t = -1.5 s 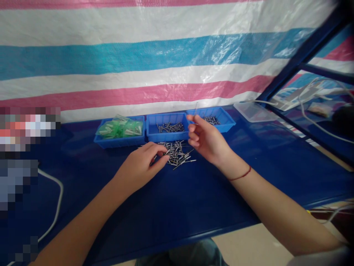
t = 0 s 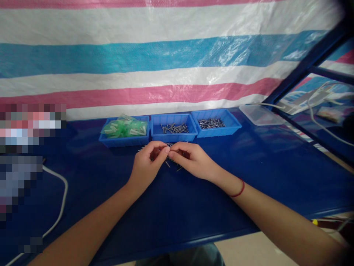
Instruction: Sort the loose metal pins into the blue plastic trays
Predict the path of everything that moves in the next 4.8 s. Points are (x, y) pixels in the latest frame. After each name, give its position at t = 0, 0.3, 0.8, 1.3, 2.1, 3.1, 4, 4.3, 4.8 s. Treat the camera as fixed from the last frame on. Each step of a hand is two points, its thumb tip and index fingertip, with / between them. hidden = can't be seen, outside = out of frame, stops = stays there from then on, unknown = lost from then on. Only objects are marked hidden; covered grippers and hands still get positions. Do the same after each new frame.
left hand: (167, 150)/(166, 149) (167, 150)/(166, 152) (167, 151)/(168, 151) (165, 150)/(166, 148) (152, 150)/(149, 147) (158, 164)/(160, 155) (170, 157)/(171, 156) (172, 159)/(169, 161) (167, 154)/(166, 154)
right hand: (170, 154)/(170, 159) (171, 155)/(169, 158) (173, 156)/(171, 158) (177, 148)/(176, 149) (212, 118)/(213, 113) (184, 163)/(176, 159) (174, 153)/(173, 155) (175, 155)/(173, 157) (178, 155)/(176, 157)

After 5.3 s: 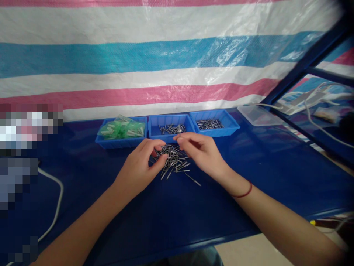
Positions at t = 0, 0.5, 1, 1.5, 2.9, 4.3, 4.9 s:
left hand: (164, 156)/(165, 149) (174, 181)/(166, 178) (163, 154)/(163, 158) (165, 155)/(166, 157) (164, 155)/(163, 146) (164, 168)/(161, 172) (165, 157)/(165, 157)
right hand: (180, 140)/(176, 142) (189, 129)/(182, 136) (177, 148)/(172, 148) (172, 151)/(170, 150) (176, 148)/(172, 151) (176, 148)/(174, 155) (174, 153)/(168, 154)

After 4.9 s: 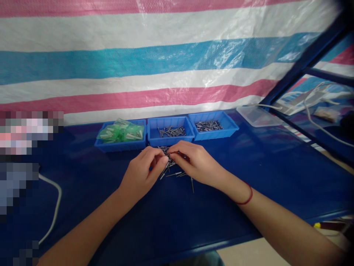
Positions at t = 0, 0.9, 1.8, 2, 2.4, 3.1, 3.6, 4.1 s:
pile of loose metal pins: (170, 165) (170, 165) (170, 165) (170, 165) (172, 156) (168, 160) stops
metal pin: (168, 155) (167, 155) (169, 153) (188, 132) hidden hidden hidden hidden
left hand: (164, 160)/(164, 161) (163, 158)/(166, 157) (164, 159)/(168, 157) (164, 158)/(165, 150) (173, 175)/(174, 173) (165, 161)/(167, 161) (166, 165)/(170, 158) (166, 159)/(166, 160)
right hand: (173, 156)/(167, 158) (170, 160)/(167, 161) (172, 156)/(172, 153) (187, 136)/(187, 134) (200, 126)/(202, 119) (177, 177)/(174, 173) (175, 166)/(173, 171) (167, 159)/(167, 163)

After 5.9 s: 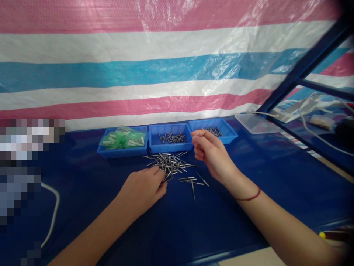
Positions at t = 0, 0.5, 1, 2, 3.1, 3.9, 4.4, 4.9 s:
metal pin: hidden (164, 159) (168, 161) (196, 128) hidden hidden hidden hidden
metal pin: hidden hidden (173, 193) (173, 193) (168, 170) (170, 165) (169, 163) hidden
left hand: (164, 183)/(161, 185) (162, 161)/(164, 167) (167, 165)/(170, 169) (165, 174)/(160, 178) (166, 173)/(164, 178) (168, 169)/(169, 171) (168, 169)/(166, 167) (167, 180)/(166, 174)
right hand: (193, 138)/(194, 137) (175, 164)/(171, 160) (171, 162)/(170, 162) (192, 136)/(186, 143) (169, 170)/(166, 164) (172, 164)/(170, 164) (173, 163)/(170, 168) (197, 132)/(191, 140)

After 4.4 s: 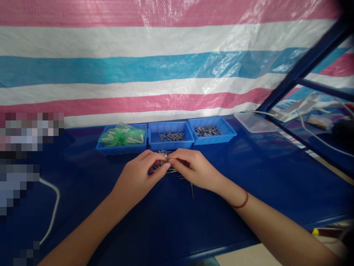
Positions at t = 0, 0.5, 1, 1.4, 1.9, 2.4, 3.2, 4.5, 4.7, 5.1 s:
left hand: (166, 166)/(164, 164) (166, 177)/(165, 171) (165, 175)/(164, 176) (165, 163)/(166, 164) (166, 163)/(167, 163) (163, 161)/(166, 161) (165, 162)/(167, 164) (162, 168)/(161, 168) (164, 161)/(163, 162) (166, 160)/(163, 159)
right hand: (172, 160)/(168, 165) (196, 130)/(190, 137) (180, 145)/(178, 153) (170, 167)/(165, 170) (166, 168)/(164, 171) (168, 163)/(167, 164) (171, 161)/(173, 159) (183, 145)/(180, 148) (173, 158)/(171, 158) (167, 164)/(168, 167)

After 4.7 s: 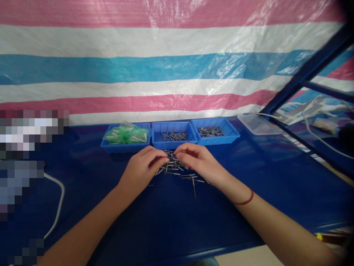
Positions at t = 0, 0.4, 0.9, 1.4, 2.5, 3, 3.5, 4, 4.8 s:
metal pin: (150, 185) (150, 185) (150, 185) (150, 185) (150, 185) (157, 190) (170, 160) (170, 159) (171, 148)
left hand: (167, 160)/(166, 160) (169, 159)/(166, 158) (169, 161)/(171, 161) (171, 163)/(172, 161) (157, 179)/(149, 184) (151, 193)/(153, 196) (170, 164)/(170, 164) (172, 163)/(173, 163) (168, 161)/(165, 153)
right hand: (176, 157)/(174, 157) (171, 163)/(171, 166) (173, 158)/(175, 161) (175, 160)/(173, 160) (202, 131)/(195, 139) (189, 141)/(186, 150) (173, 161)/(172, 160) (174, 161)/(172, 162) (177, 153)/(173, 155)

